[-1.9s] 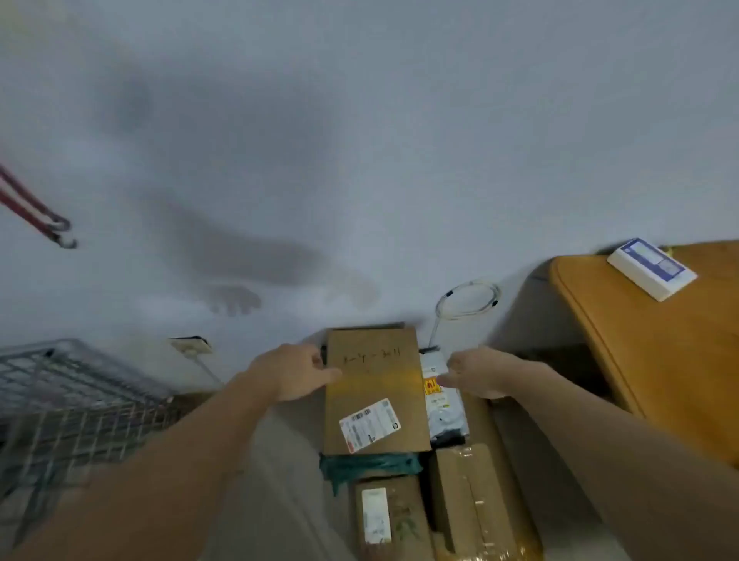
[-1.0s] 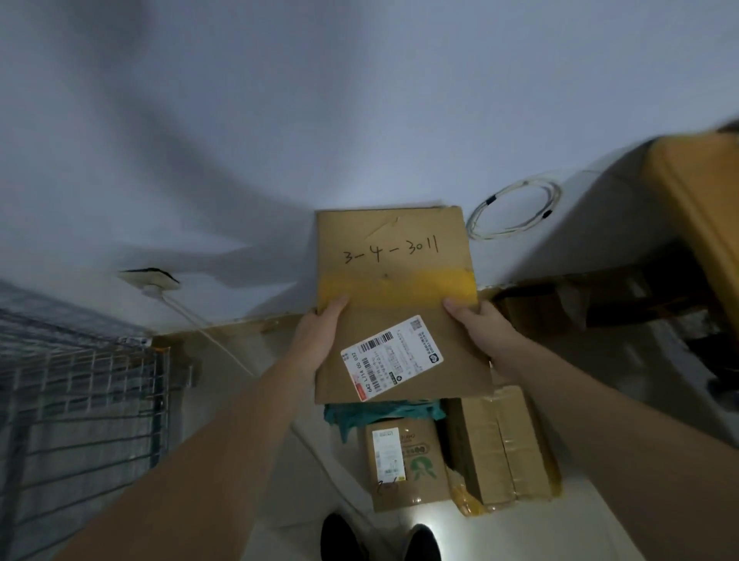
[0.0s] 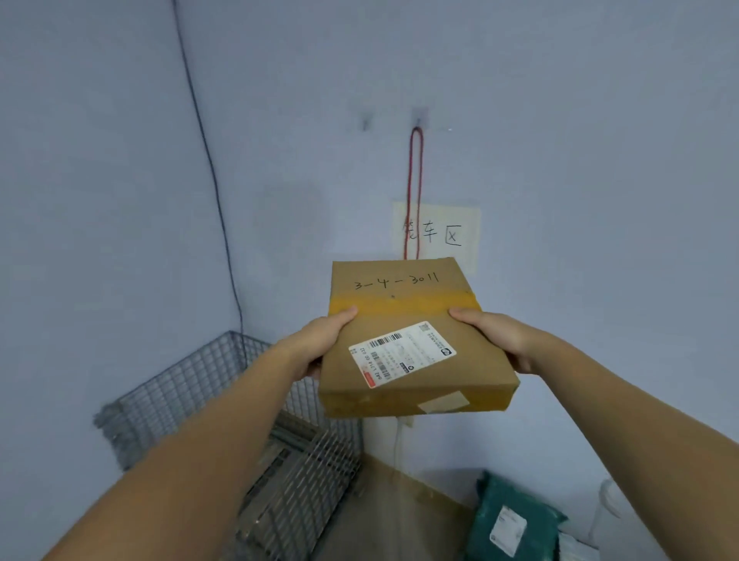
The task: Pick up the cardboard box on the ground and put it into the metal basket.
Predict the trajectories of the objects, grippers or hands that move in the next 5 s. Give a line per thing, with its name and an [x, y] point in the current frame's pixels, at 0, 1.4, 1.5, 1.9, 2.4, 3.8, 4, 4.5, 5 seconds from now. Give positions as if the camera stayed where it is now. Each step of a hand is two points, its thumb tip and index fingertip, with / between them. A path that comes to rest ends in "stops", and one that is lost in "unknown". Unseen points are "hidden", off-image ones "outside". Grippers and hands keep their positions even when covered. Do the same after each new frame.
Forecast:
flat cardboard box with yellow tape: [410, 330] [27, 310] [31, 302] [91, 291] [155, 278] [253, 439] [249, 445] [248, 439] [252, 438]
left hand: [356, 303]/[357, 335] outside outside [24, 274]/[35, 295] [109, 259]/[114, 275] [230, 417]/[226, 418] [226, 419]/[224, 422] [223, 432]/[223, 419] [226, 352]/[223, 352]
right hand: [450, 309]/[448, 331] [47, 281]/[69, 303] [49, 275]/[67, 297] [94, 267]/[106, 286] [152, 257]/[165, 274] [249, 440]/[264, 434] [249, 442]/[264, 438] [244, 432]/[262, 432] [241, 352]/[258, 355]

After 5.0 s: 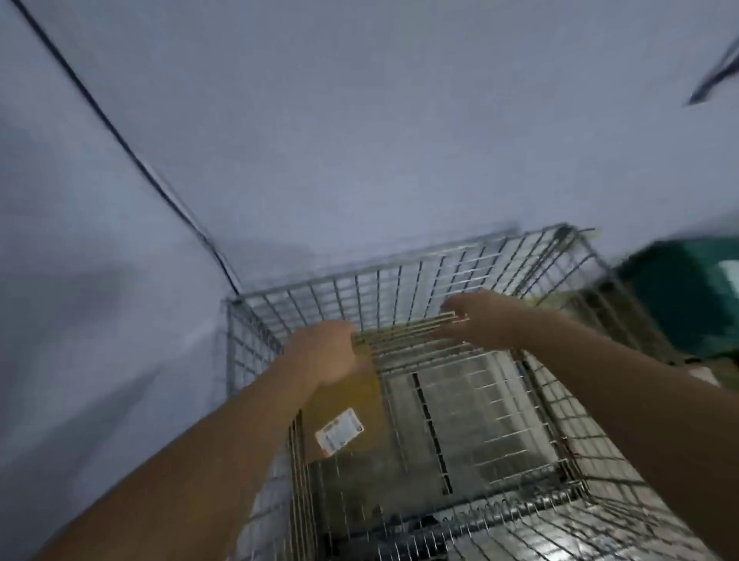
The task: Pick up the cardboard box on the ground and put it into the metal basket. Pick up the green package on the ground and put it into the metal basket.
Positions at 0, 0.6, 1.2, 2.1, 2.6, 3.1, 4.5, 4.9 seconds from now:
green plastic package: hidden [725, 285] [725, 285] [725, 285] [725, 285] [725, 285] outside outside

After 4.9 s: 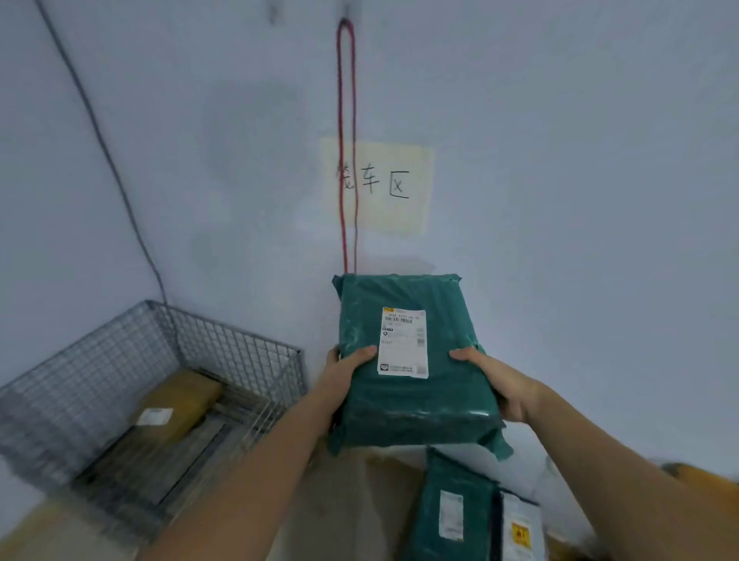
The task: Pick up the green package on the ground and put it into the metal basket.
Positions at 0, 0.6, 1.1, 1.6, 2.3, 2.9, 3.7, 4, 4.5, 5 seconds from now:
green plastic package: [410, 356] outside outside outside outside [78, 291] [186, 414] [210, 418] stops
left hand: [383, 352]/[359, 351] outside outside outside outside [33, 275]/[45, 282] [164, 404]/[164, 404] [187, 412]/[185, 410] [195, 409]/[191, 412] [164, 354]/[173, 348]
right hand: [449, 355]/[445, 367] outside outside outside outside [74, 283]/[92, 295] [191, 410]/[200, 415] [212, 423]/[224, 426] [219, 421]/[230, 426] [178, 373]/[196, 369]

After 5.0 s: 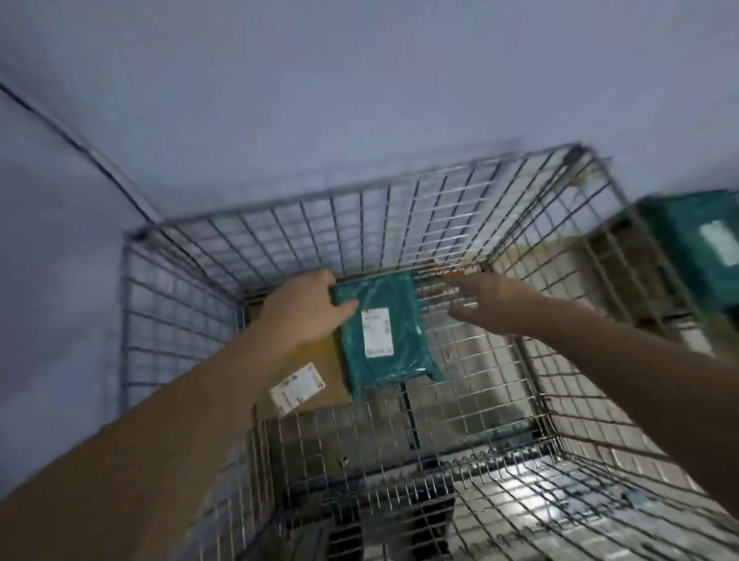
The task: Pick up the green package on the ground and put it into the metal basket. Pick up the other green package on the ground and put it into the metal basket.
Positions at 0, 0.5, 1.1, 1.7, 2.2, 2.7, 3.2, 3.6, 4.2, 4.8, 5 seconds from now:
green plastic package: [699, 245] [699, 245] [699, 245] [699, 245] [699, 245] [699, 245] [699, 245] [699, 245] [689, 249] outside outside

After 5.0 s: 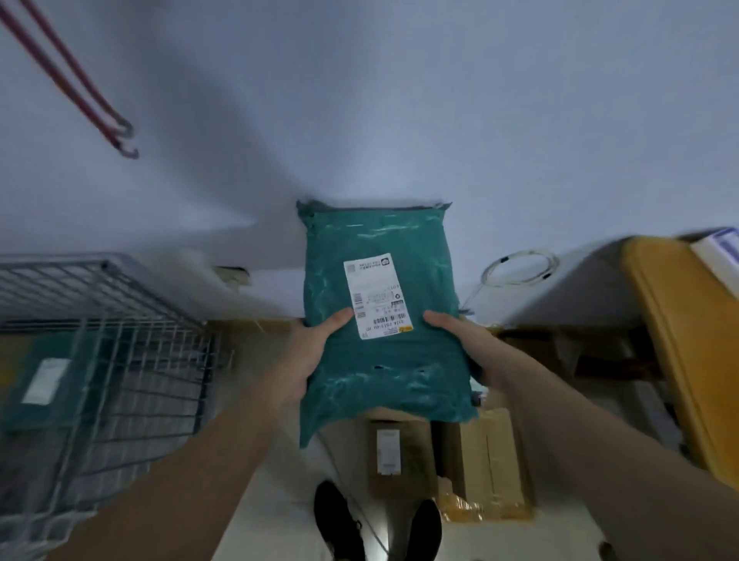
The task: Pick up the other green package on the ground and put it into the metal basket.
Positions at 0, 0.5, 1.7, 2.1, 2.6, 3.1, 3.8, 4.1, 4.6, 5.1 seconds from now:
green plastic package: [383, 312] [1, 415] hidden hidden hidden outside outside [86, 400] [127, 384] [120, 382]

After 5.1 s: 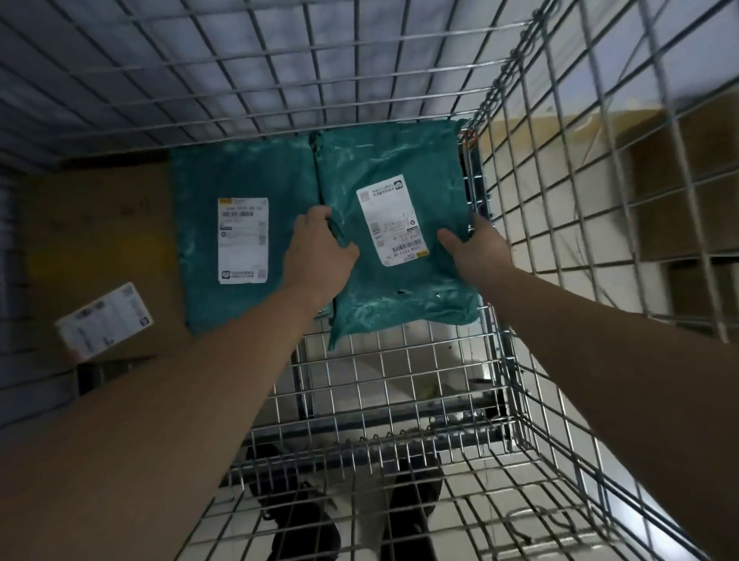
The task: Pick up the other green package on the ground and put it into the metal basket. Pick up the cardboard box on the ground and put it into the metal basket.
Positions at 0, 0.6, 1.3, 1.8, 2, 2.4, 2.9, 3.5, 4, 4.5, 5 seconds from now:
cardboard box with noodle maker drawing: [687, 185] [687, 185] [687, 185] [687, 185] [687, 185] [687, 185] [687, 185] [687, 185] [687, 185] [705, 186] [722, 195]

